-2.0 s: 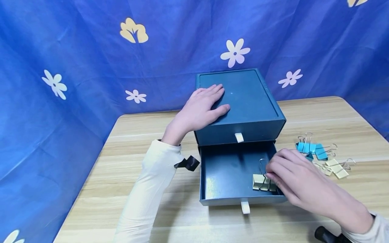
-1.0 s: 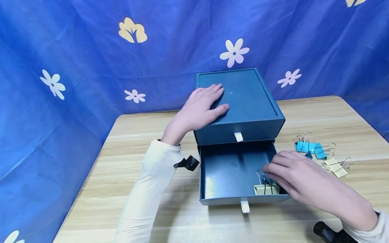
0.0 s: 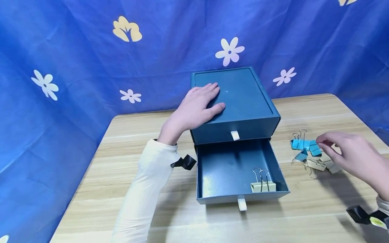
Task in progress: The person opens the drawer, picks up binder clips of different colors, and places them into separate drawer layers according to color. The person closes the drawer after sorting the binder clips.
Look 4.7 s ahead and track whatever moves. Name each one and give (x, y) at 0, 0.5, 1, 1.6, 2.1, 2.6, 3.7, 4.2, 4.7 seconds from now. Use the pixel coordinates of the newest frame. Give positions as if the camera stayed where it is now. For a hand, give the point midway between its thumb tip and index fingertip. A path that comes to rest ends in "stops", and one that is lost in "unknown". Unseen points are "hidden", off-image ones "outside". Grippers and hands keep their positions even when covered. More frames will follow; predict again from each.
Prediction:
pale yellow binder clip: (315, 164) (313, 164) (316, 166) (319, 165) (320, 160) (314, 160) (302, 158) (283, 161) (256, 173)
right hand: (309, 146) (307, 169) (315, 167) (318, 162) (318, 154) (317, 153) (302, 152) (285, 154) (243, 160)

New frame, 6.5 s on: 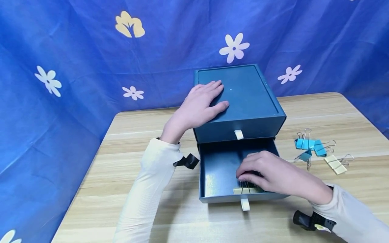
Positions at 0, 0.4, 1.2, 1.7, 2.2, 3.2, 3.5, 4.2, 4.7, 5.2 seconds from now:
pale yellow binder clip: (336, 164) (336, 164) (336, 164) (336, 164) (336, 164) (334, 167) (331, 170) (335, 169) (334, 162) (319, 155)
right hand: (228, 180) (245, 167) (333, 145) (350, 154) (344, 160) (342, 165) (341, 167) (342, 168) (340, 162) (323, 151)

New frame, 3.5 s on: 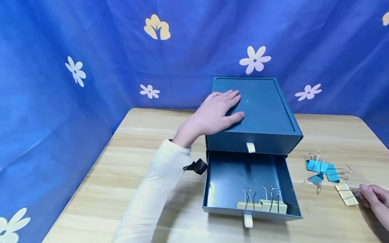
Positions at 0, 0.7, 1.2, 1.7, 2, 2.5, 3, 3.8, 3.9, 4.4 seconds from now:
pale yellow binder clip: (346, 194) (349, 195) (348, 188) (333, 178) (324, 175) (316, 172) (309, 169) (273, 169) (268, 170) (257, 168)
right hand: (355, 193) (357, 194) (355, 187) (338, 174) (328, 170) (323, 168) (316, 163) (272, 163) (265, 163) (252, 161)

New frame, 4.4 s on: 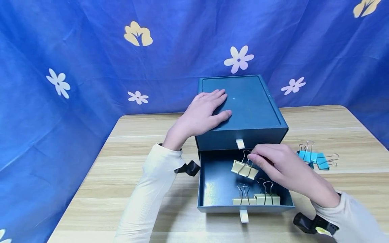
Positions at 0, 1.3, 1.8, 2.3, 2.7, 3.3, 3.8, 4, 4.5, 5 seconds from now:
pale yellow binder clip: (244, 169) (235, 179) (230, 183) (225, 190) (222, 201) (222, 204) stops
right hand: (241, 161) (226, 171) (219, 174) (214, 182) (212, 193) (212, 193) (229, 180) (241, 183) (256, 199) (256, 219)

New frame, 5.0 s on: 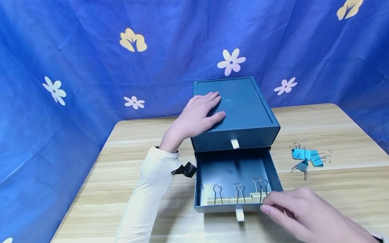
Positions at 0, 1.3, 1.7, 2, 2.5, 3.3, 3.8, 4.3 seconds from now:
teal drawer with white pull tab: (237, 182) (237, 182) (238, 182) (237, 181) (236, 176) (235, 168) (234, 162) (233, 158)
right hand: (252, 214) (218, 222) (219, 221) (218, 219) (216, 212) (216, 193) (214, 183) (213, 171)

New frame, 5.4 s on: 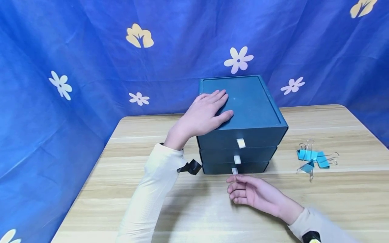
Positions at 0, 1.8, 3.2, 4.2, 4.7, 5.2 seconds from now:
teal drawer with white pull tab: (235, 167) (235, 168) (239, 188) stops
right hand: (223, 179) (224, 175) (229, 220) (254, 240) (296, 198) (309, 184)

